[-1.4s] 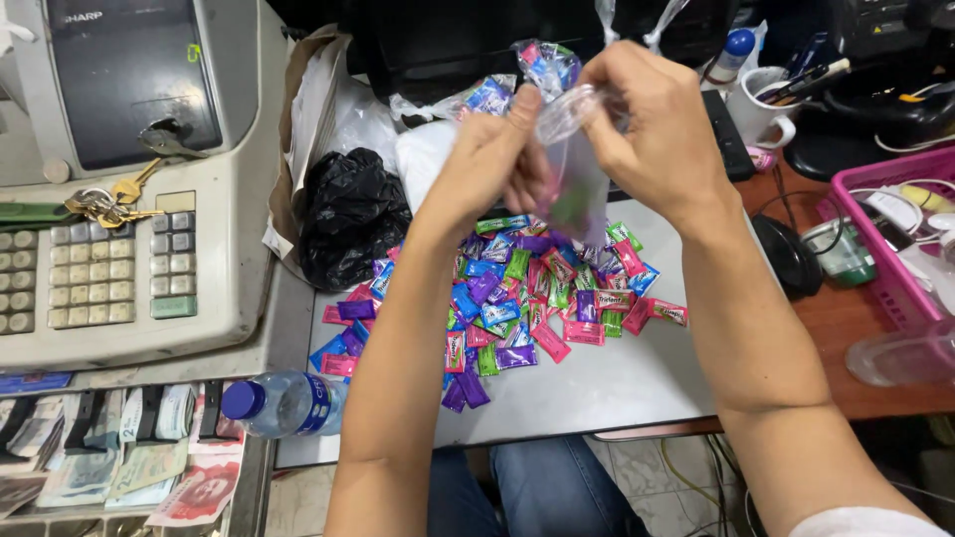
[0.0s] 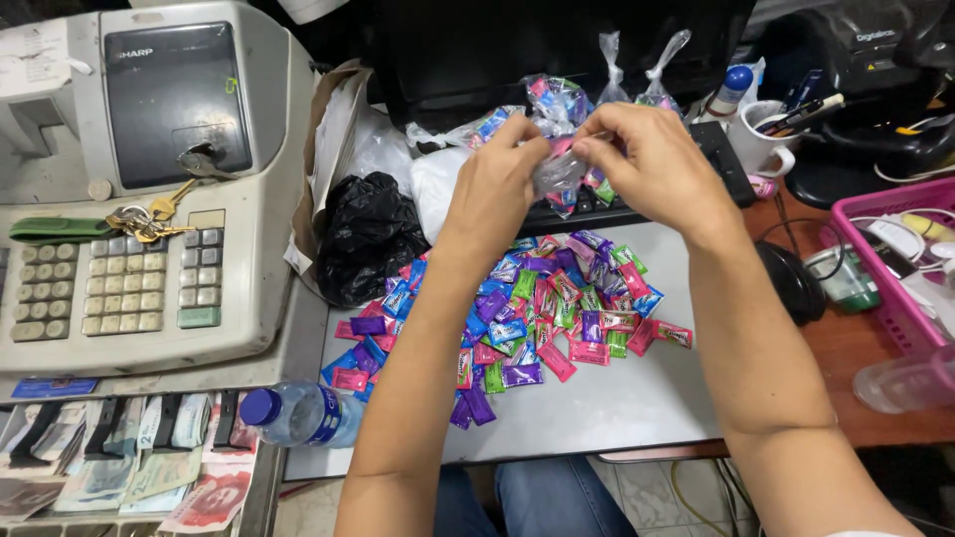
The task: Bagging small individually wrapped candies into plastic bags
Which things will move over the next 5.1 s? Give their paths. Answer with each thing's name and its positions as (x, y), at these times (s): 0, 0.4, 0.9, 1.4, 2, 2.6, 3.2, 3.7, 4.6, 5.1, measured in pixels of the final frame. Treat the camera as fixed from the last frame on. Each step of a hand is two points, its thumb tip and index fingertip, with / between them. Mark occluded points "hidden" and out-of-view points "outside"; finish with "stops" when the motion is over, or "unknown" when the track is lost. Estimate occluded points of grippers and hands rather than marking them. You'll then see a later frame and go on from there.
clear plastic candy bag: (560, 176) (552, 186) (525, 171) (527, 162) (546, 164) (525, 153) (526, 162) stops
bundle of empty plastic bags: (437, 186) (437, 186) (437, 186) (437, 186) (437, 186) (460, 190) (448, 179) (456, 183) (468, 192) (454, 190)
left hand: (528, 170)/(540, 159) (526, 163)/(569, 115) (514, 155)/(515, 143) (542, 132)/(551, 135) (555, 143)/(545, 149) (449, 215)/(452, 201) (492, 233)/(493, 227) (484, 247)/(499, 235) (487, 247)/(500, 221) (444, 216)/(413, 176)
right hand: (575, 146)/(582, 152) (565, 150)/(577, 116) (535, 161)/(550, 134) (539, 137)/(544, 127) (569, 159)/(588, 99) (520, 158)/(524, 138) (498, 224)/(503, 214) (500, 211)/(507, 208) (507, 202)/(516, 204) (580, 131)/(588, 118)

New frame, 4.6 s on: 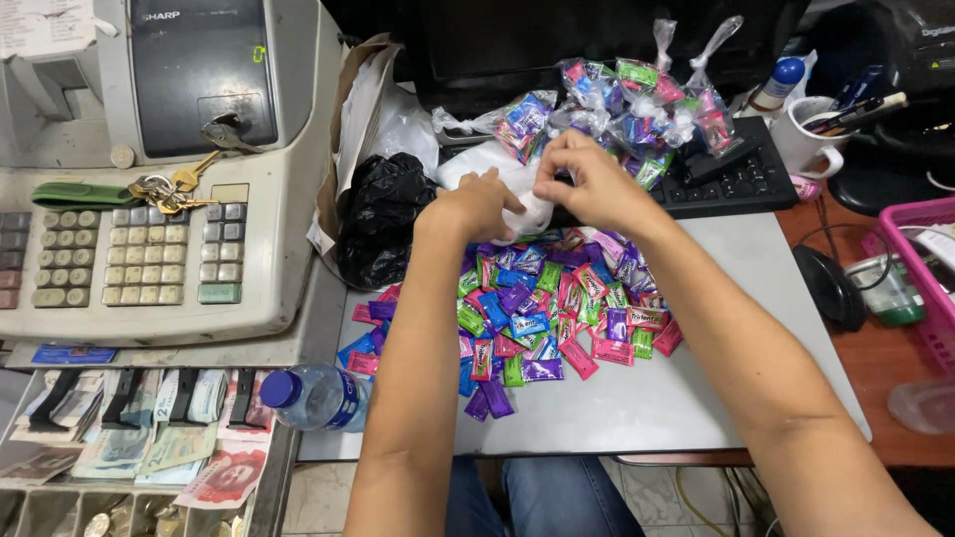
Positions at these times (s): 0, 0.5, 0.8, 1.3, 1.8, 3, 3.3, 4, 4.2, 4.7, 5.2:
clear plastic candy bag: hidden (573, 177) (554, 193) (575, 161) (577, 190) (593, 160) (594, 156) (475, 169) (360, 189) (355, 211) (514, 233)
bundle of empty plastic bags: (495, 179) (480, 175) hidden hidden hidden hidden hidden (444, 164) stops
left hand: (511, 236)/(525, 210) (468, 202)/(437, 159) (511, 86)/(508, 40) (542, 151)/(549, 148) (579, 151)/(535, 47) (585, 157)/(572, 83) (565, 155)/(550, 77) (447, 137)/(459, 137) (447, 152)/(484, 168) (453, 144)/(486, 144) (531, 181)/(567, 134)
right hand: (536, 191)/(545, 193) (626, 119)/(635, 106) (592, 162)/(599, 125) (619, 132)/(654, 82) (617, 133)/(684, 88) (574, 154)/(612, 47) (602, 124)/(638, 72) (487, 249)/(475, 235) (470, 288)/(438, 261) (559, 195)/(544, 198) (603, 158)/(550, 145)

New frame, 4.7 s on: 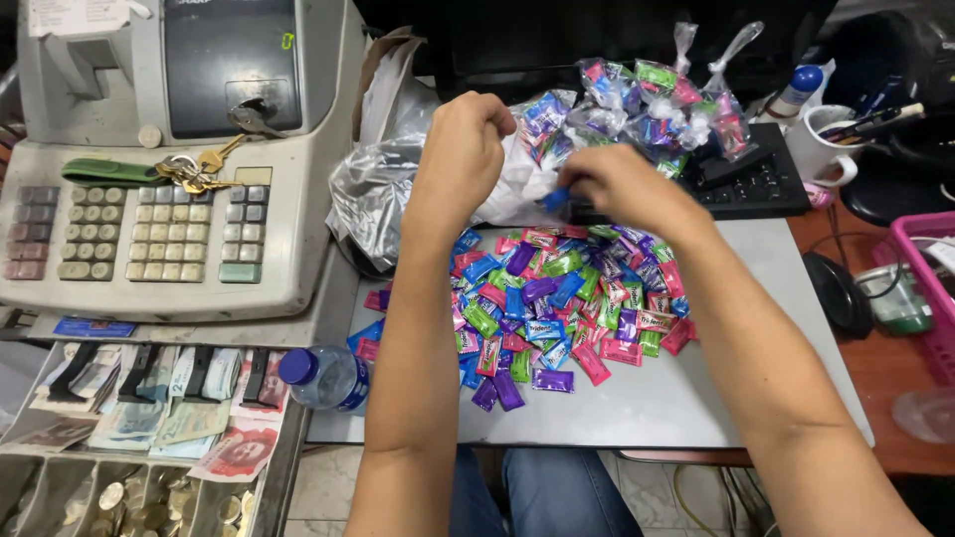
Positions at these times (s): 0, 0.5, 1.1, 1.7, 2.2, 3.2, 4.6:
clear plastic candy bag: (380, 194) (534, 222) (540, 224) (540, 224) (547, 218) (562, 190) (557, 158)
purple wrapped candy: hidden hidden (590, 162) (581, 190) (582, 157) hidden hidden
left hand: (479, 132)/(510, 134) (554, 171)/(590, 128) (580, 181)/(601, 130) (580, 170)/(600, 126) (583, 173)/(599, 118) (585, 158)/(596, 95) (565, 143)/(571, 81)
right hand: (578, 189)/(563, 191) (627, 151)/(576, 136) (600, 162)/(574, 142) (582, 171)/(559, 169) (586, 166)/(567, 174) (550, 203)/(565, 212) (625, 193)/(633, 186)

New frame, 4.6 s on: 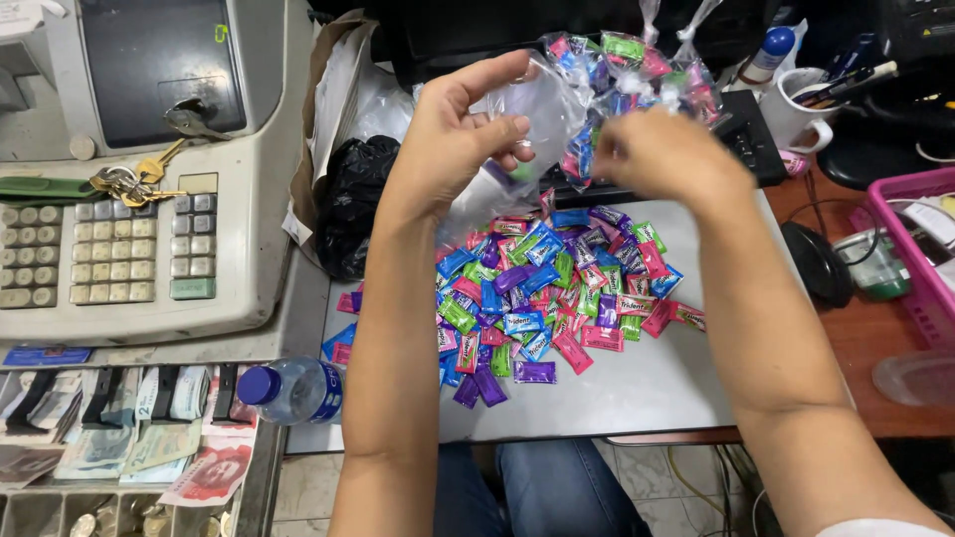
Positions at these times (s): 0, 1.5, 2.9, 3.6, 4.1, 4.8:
clear plastic candy bag: (519, 142) (591, 185) (580, 181) (563, 181) (585, 192) (615, 168)
blue wrapped candy: hidden hidden hidden (689, 283) (689, 283) (720, 268)
left hand: (526, 126)/(528, 58) (598, 169)/(619, 82) (601, 170)/(604, 101) (580, 172)/(590, 93) (611, 182)/(625, 111) (618, 181)/(639, 109)
right hand: (596, 173)/(605, 165) (659, 227)/(671, 197) (638, 260)/(651, 195) (684, 164)/(705, 143) (663, 215)/(666, 155) (705, 274)/(700, 268)

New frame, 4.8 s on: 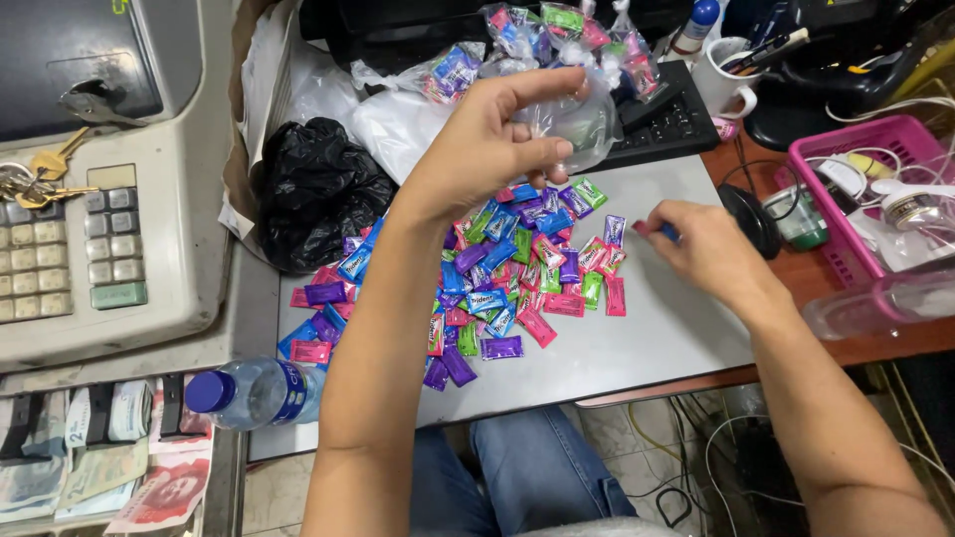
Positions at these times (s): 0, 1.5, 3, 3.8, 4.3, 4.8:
clear plastic candy bag: (564, 137) (578, 173) (561, 170) (543, 189) (532, 184) (586, 147)
pink wrapped candies: (615, 295) (663, 130) hidden hidden hidden hidden
left hand: (568, 149)/(583, 77) (583, 172)/(594, 94) (564, 154)/(573, 74) (560, 147)/(574, 74) (523, 135)/(558, 75) (561, 67)/(578, 186)
right hand: (653, 239)/(649, 234) (666, 127)/(642, 110) (623, 256)/(638, 240) (572, 142)/(563, 137) (583, 151)/(563, 158) (628, 121)/(645, 114)

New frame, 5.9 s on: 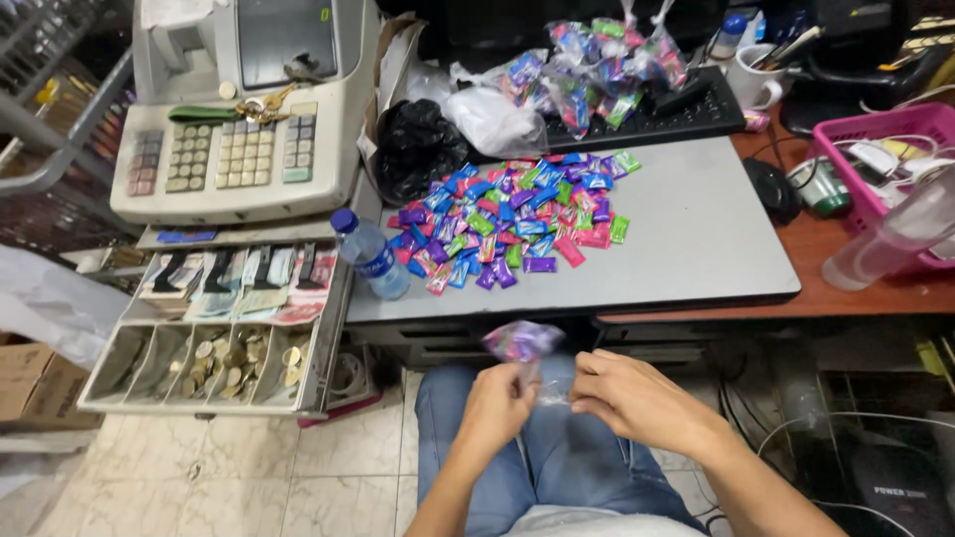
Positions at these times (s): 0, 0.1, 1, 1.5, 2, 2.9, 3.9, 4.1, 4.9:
clear plastic candy bag: (525, 351) (550, 380) (544, 407) (539, 406) (593, 329) (626, 137) stops
bundle of empty plastic bags: (492, 122) (492, 122) (492, 122) (492, 122) (492, 122) (474, 109) (480, 113) stops
left hand: (534, 389)/(532, 389) (522, 404)/(539, 394) (539, 400)/(540, 394) (541, 385)/(545, 391) (590, 342)/(581, 317) (504, 151)/(499, 113) (500, 160)/(506, 142) (500, 162)/(504, 139) (507, 165)/(499, 147)
right hand: (570, 407)/(589, 410) (562, 412)/(580, 408) (556, 407)/(554, 383) (544, 396)/(541, 387) (641, 253)/(629, 262) (498, 128)/(501, 132) (504, 123)/(498, 121) (505, 125)/(501, 122) (519, 133)/(527, 124)

